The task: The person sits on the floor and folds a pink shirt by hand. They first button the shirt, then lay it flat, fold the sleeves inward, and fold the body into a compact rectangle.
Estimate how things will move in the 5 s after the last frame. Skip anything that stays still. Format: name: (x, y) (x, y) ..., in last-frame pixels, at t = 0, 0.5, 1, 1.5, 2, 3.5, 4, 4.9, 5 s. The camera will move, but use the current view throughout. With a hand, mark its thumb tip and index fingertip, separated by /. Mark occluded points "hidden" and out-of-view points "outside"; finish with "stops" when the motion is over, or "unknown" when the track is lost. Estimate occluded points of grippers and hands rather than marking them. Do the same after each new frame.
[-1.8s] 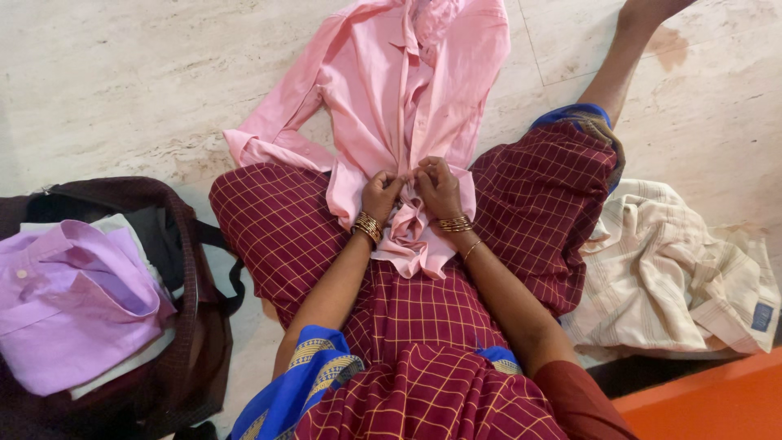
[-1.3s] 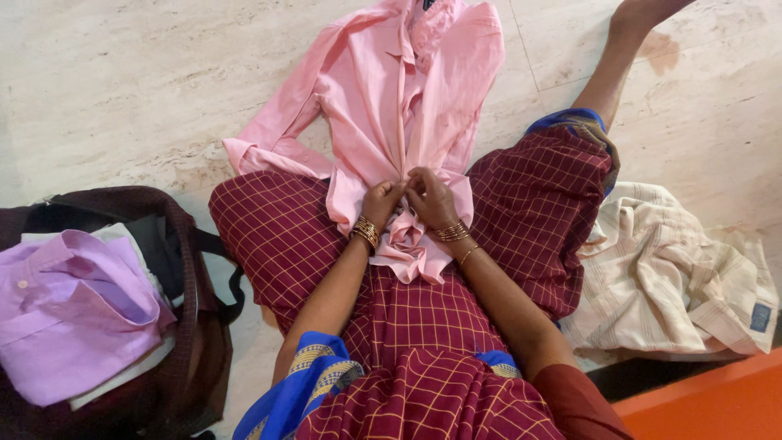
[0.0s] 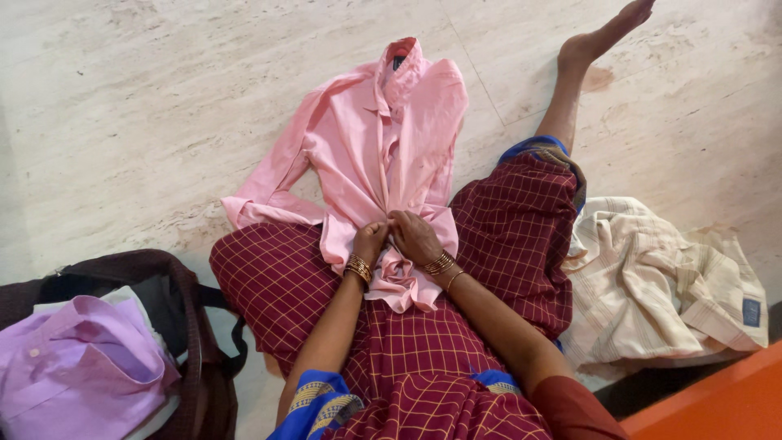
left hand: (389, 223)/(392, 231) (389, 225)/(392, 231) (392, 224)/(393, 229) (395, 226)/(392, 228) (396, 226)/(390, 228) (394, 224)/(395, 230) (400, 239)/(397, 240) (406, 255)/(401, 255) (406, 254)/(401, 254)
right hand: (393, 224)/(393, 215) (395, 226)/(397, 212) (396, 225)/(399, 213) (404, 224)/(405, 210) (401, 224)/(405, 211) (400, 227)/(403, 218) (414, 175)/(415, 173) (409, 111)/(427, 117) (404, 113)/(419, 118)

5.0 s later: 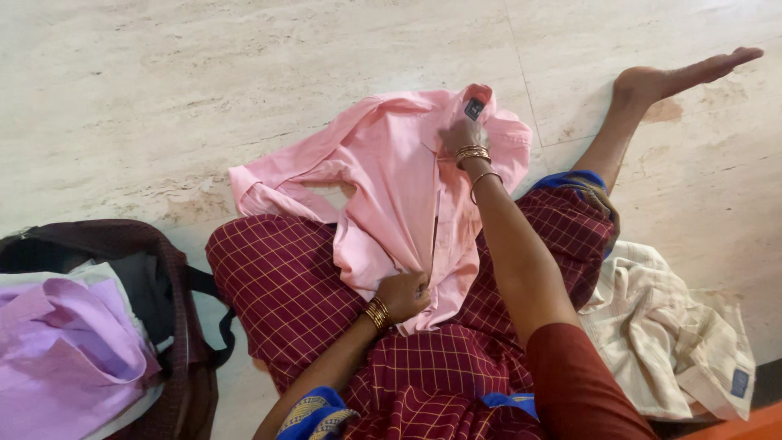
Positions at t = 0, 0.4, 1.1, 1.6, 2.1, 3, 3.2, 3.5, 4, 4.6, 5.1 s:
pink shirt: (409, 196) (413, 176) (414, 204) (419, 214) (421, 208) (418, 212) (419, 215) (418, 217) (411, 217) (421, 220) (423, 220)
left hand: (426, 293)/(419, 290) (418, 279)/(412, 283) (433, 304)/(423, 306) (439, 313)/(424, 314) (442, 312)/(429, 311) (445, 317)/(434, 314) (445, 319)/(433, 314) (445, 321)/(434, 316) (428, 276)/(424, 278) (404, 219)/(400, 218) (419, 226)/(417, 225)
right hand: (444, 122)/(458, 129) (502, 15)/(501, 40) (444, 225)/(440, 221) (407, 184)/(407, 187) (425, 219)/(440, 206) (430, 203)/(430, 196) (411, 214)/(423, 201) (423, 210)/(422, 207) (419, 208)/(422, 208) (421, 221)/(425, 221) (424, 221)/(428, 215)

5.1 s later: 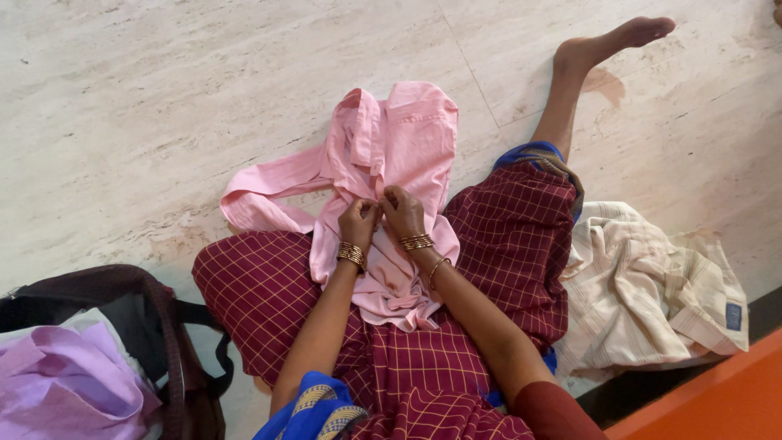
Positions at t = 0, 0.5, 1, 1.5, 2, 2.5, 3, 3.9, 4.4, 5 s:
pink shirt: (381, 198) (384, 194) (384, 193) (385, 194) (384, 194) (382, 200) (372, 201) (356, 171) (305, 155) outside
left hand: (378, 204)/(377, 205) (375, 204)/(377, 205) (380, 205)/(380, 207) (378, 205)/(379, 205) (379, 208)/(371, 206) (386, 220)/(378, 217) (407, 237)/(398, 231) (200, 37)/(228, 37) outside outside
right hand: (382, 198)/(386, 193) (388, 201)/(387, 191) (385, 207)/(386, 193) (383, 210)/(387, 192) (384, 208)/(394, 192) (410, 193)/(414, 187) (382, 167)/(386, 143) (472, 182)/(463, 91) (403, 113)/(396, 98) outside

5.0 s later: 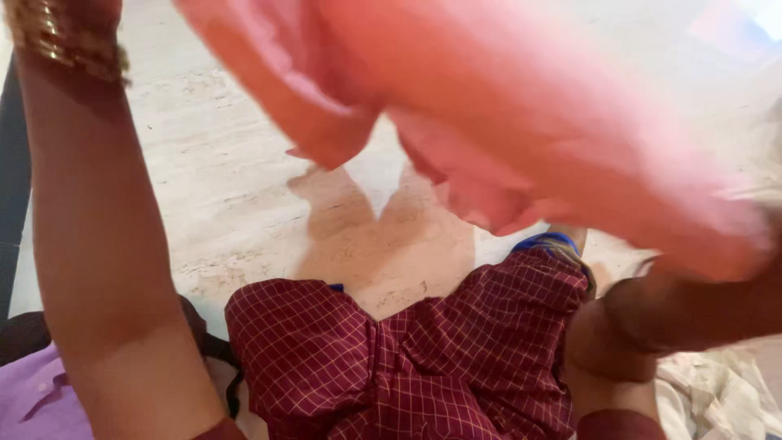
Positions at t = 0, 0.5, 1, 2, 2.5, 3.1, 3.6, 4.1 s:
pink shirt: (489, 104) (381, 194) (368, 195) (384, 188) (390, 213) (395, 172) (374, 141) (364, 200)
left hand: (157, 42)/(159, 35) (305, 225)/(302, 221) (352, 296)/(363, 277) (335, 358)/(339, 344) (340, 375)/(353, 345) (265, 147)/(260, 161) (195, 227)/(194, 223) (311, 308)/(309, 301)
right hand: (636, 92)/(634, 78) (360, 337)/(348, 313) (443, 308)/(448, 306) (495, 188)/(499, 186) (577, 208)/(598, 198) (571, 128)/(587, 112) (632, 142)/(662, 127) (528, 238)/(536, 229)

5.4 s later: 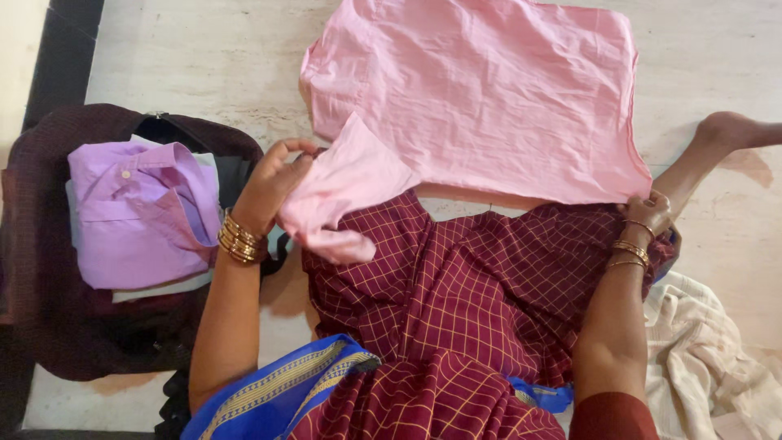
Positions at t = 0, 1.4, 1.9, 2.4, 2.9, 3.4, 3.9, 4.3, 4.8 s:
pink shirt: (464, 104) (478, 95) (489, 102) (482, 92) (471, 98) (476, 98) (464, 93) (464, 84) (476, 95)
left hand: (312, 166)/(318, 157) (409, 193)/(413, 197) (413, 194)/(413, 199) (418, 195)/(415, 193) (413, 194)/(409, 197) (416, 196)/(416, 195) (435, 165)/(431, 148) (435, 151)/(428, 127) (428, 125)/(417, 106)
right hand: (635, 190)/(647, 182) (640, 195)/(654, 187) (638, 202)/(651, 194) (689, 214)/(703, 207) outside (526, 176)/(531, 167) (507, 172)/(531, 155) (570, 153)/(601, 149) (557, 145)/(585, 134)

